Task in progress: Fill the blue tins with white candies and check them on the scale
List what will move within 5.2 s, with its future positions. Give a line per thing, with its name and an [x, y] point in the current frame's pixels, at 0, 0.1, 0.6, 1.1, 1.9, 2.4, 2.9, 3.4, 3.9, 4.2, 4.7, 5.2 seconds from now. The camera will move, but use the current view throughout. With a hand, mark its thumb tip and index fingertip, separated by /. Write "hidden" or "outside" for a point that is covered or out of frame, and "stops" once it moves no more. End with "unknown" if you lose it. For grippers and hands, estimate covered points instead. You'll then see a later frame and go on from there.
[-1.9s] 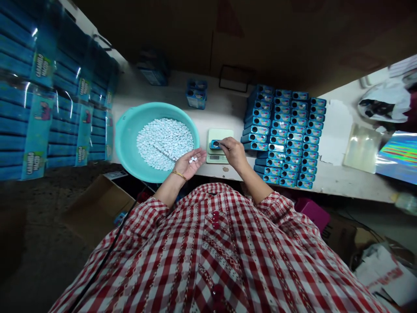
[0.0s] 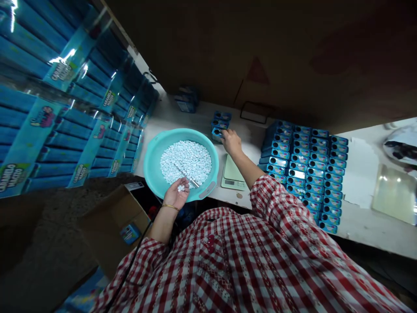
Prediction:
blue candy tin: [272, 169] [272, 169] [272, 169] [270, 178] [241, 174] [246, 177] stops
handful of white candies: [181, 188] [181, 187] [186, 177] [191, 171] [192, 173] [195, 179] [198, 185] [202, 184] [193, 191] [199, 192] [212, 183] [209, 185]
left hand: [181, 180]/[183, 179] [181, 180]/[184, 178] [186, 171]/[187, 169] [192, 166]/[191, 164] [196, 166]/[193, 169] [190, 177]/[198, 173] [198, 177]/[204, 173] [203, 175]/[209, 173] [194, 179]/[204, 176] [199, 182]/[204, 181] [214, 175]/[222, 173] [211, 176]/[219, 174]
right hand: [220, 138]/[220, 133] [220, 137]/[219, 134] [226, 157]/[224, 151] [273, 182]/[269, 179] [239, 176]/[235, 173] [192, 188]/[190, 183] [207, 185]/[202, 182] [241, 173]/[235, 170] [198, 191]/[195, 189] [204, 190]/[201, 189] [241, 175]/[236, 173] [240, 175]/[235, 173]

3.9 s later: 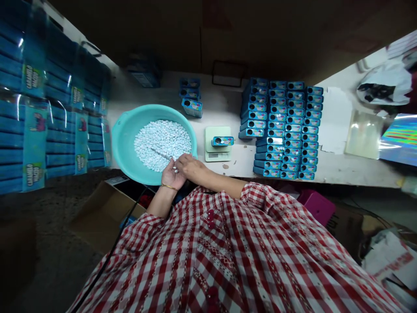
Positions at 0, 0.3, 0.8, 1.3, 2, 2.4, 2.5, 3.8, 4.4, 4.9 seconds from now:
handful of white candies: [175, 170] [181, 169] [192, 157] [189, 160] hidden hidden hidden hidden hidden hidden
handful of white candies: hidden hidden hidden hidden hidden hidden hidden hidden [174, 149] [177, 157]
left hand: [174, 158]/[184, 153] [179, 160]/[184, 157] [193, 148]/[201, 145] [190, 151]/[197, 147] [179, 159]/[195, 156] [183, 159]/[198, 155] [183, 160]/[198, 156] [180, 147]/[177, 144] [174, 145]/[174, 144] [176, 150]/[179, 149]
right hand: [179, 168]/[176, 167] [185, 166]/[183, 166] [220, 144]/[215, 143] [218, 143]/[214, 143] [187, 172]/[185, 172] [189, 172]/[187, 172] [189, 172]/[187, 172] [234, 137]/[230, 137] [225, 142]/[221, 142] [194, 164]/[191, 162]

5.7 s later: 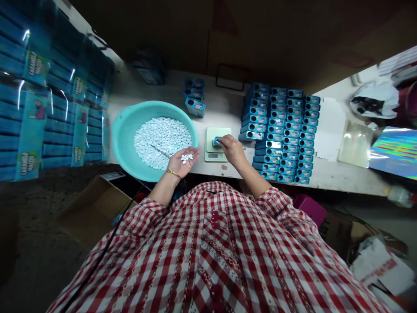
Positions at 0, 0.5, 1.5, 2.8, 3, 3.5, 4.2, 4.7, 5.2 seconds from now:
blue candy tin: [218, 142] [222, 142] [196, 114] stops
blue candy tin: [251, 136] [251, 136] [247, 131] [218, 141] stops
handful of white candies: [186, 157] [172, 156] [169, 159] [173, 168] [175, 167] [184, 158] [182, 160] [184, 163] hidden
left hand: [186, 150]/[192, 147] [171, 148]/[174, 143] [170, 151]/[171, 148] [173, 159]/[178, 152] [174, 159]/[179, 153] [186, 149]/[194, 145] [184, 152]/[190, 149] [182, 152]/[193, 148] [172, 155]/[189, 154]
right hand: [219, 143]/[215, 141] [227, 145]/[227, 133] [238, 131]/[236, 128] [180, 167]/[176, 166] [180, 167]/[177, 166] [214, 144]/[209, 142] [215, 143]/[210, 142] [196, 159]/[192, 156] [178, 172]/[175, 174]

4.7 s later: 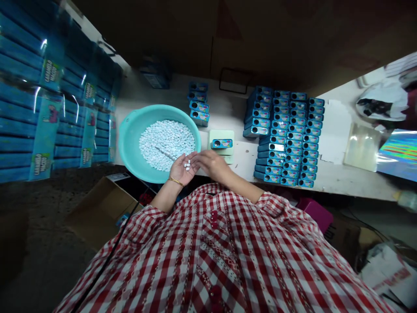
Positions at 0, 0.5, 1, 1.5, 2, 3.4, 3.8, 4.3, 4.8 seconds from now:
blue candy tin: [222, 143] [222, 143] [222, 143] [222, 143] [222, 143] [222, 143] [241, 145] [202, 125] [200, 120]
pale green digital scale: [222, 151] [222, 151] [222, 151] [222, 151] [222, 151] [230, 141] [236, 149] stops
handful of white candies: hidden hidden hidden hidden [162, 150] [176, 162] [177, 161] [171, 167] [174, 163]
left hand: [186, 154]/[196, 151] [176, 157]/[192, 156] [183, 153]/[192, 153] [192, 155]/[188, 146] [157, 143]/[160, 146] [177, 153]/[177, 156] [178, 152]/[179, 156] [172, 157]/[173, 161] unknown
right hand: [199, 161]/[195, 158] [181, 174]/[179, 176] [217, 147]/[213, 145] [233, 150]/[228, 149] [211, 166]/[207, 166] [215, 159]/[211, 154] [226, 154]/[222, 144] [209, 130]/[205, 123] [206, 123]/[194, 112]

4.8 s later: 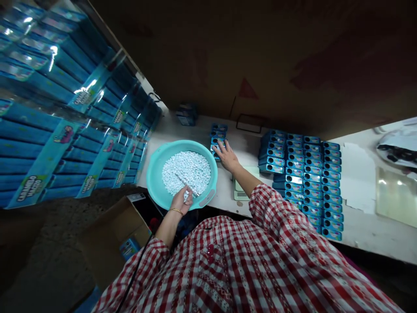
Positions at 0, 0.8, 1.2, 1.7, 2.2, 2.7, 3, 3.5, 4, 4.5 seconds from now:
blue candy tin: [272, 168] [272, 170] [273, 172] [256, 186] stops
handful of white candies: [190, 193] [196, 188] [207, 190] [211, 194] [208, 198] [227, 186] [223, 189] [222, 191] stops
right hand: [222, 157]/[213, 147] [273, 175]/[272, 168] [268, 176]/[266, 174] [220, 199]/[216, 191] [215, 198]/[211, 196] [245, 182]/[240, 177] [242, 187]/[237, 182] [218, 200]/[214, 198] [241, 187]/[236, 185] [252, 181]/[247, 178]

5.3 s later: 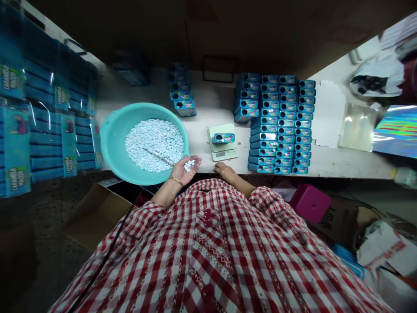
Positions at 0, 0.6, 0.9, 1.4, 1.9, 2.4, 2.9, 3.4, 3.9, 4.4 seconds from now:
handful of white candies: [189, 165] [193, 165] [195, 165] [194, 164] [192, 170] [197, 159] [192, 163] [192, 164] [193, 166] [194, 169]
left hand: [190, 159]/[195, 155] [195, 159]/[200, 157] [196, 159]/[201, 157] [196, 156]/[203, 151] [196, 159]/[201, 155] [199, 149]/[208, 146] [194, 154]/[201, 150] [193, 155]/[201, 150] [194, 159]/[204, 156] [195, 159]/[204, 156]
right hand: [217, 171]/[214, 171] [221, 170]/[217, 168] [223, 142]/[220, 141] [201, 165]/[196, 159] [196, 168]/[193, 167] [221, 140]/[217, 139] [229, 139]/[225, 139] [224, 140]/[218, 137] [194, 172]/[190, 171] [202, 165]/[198, 163]

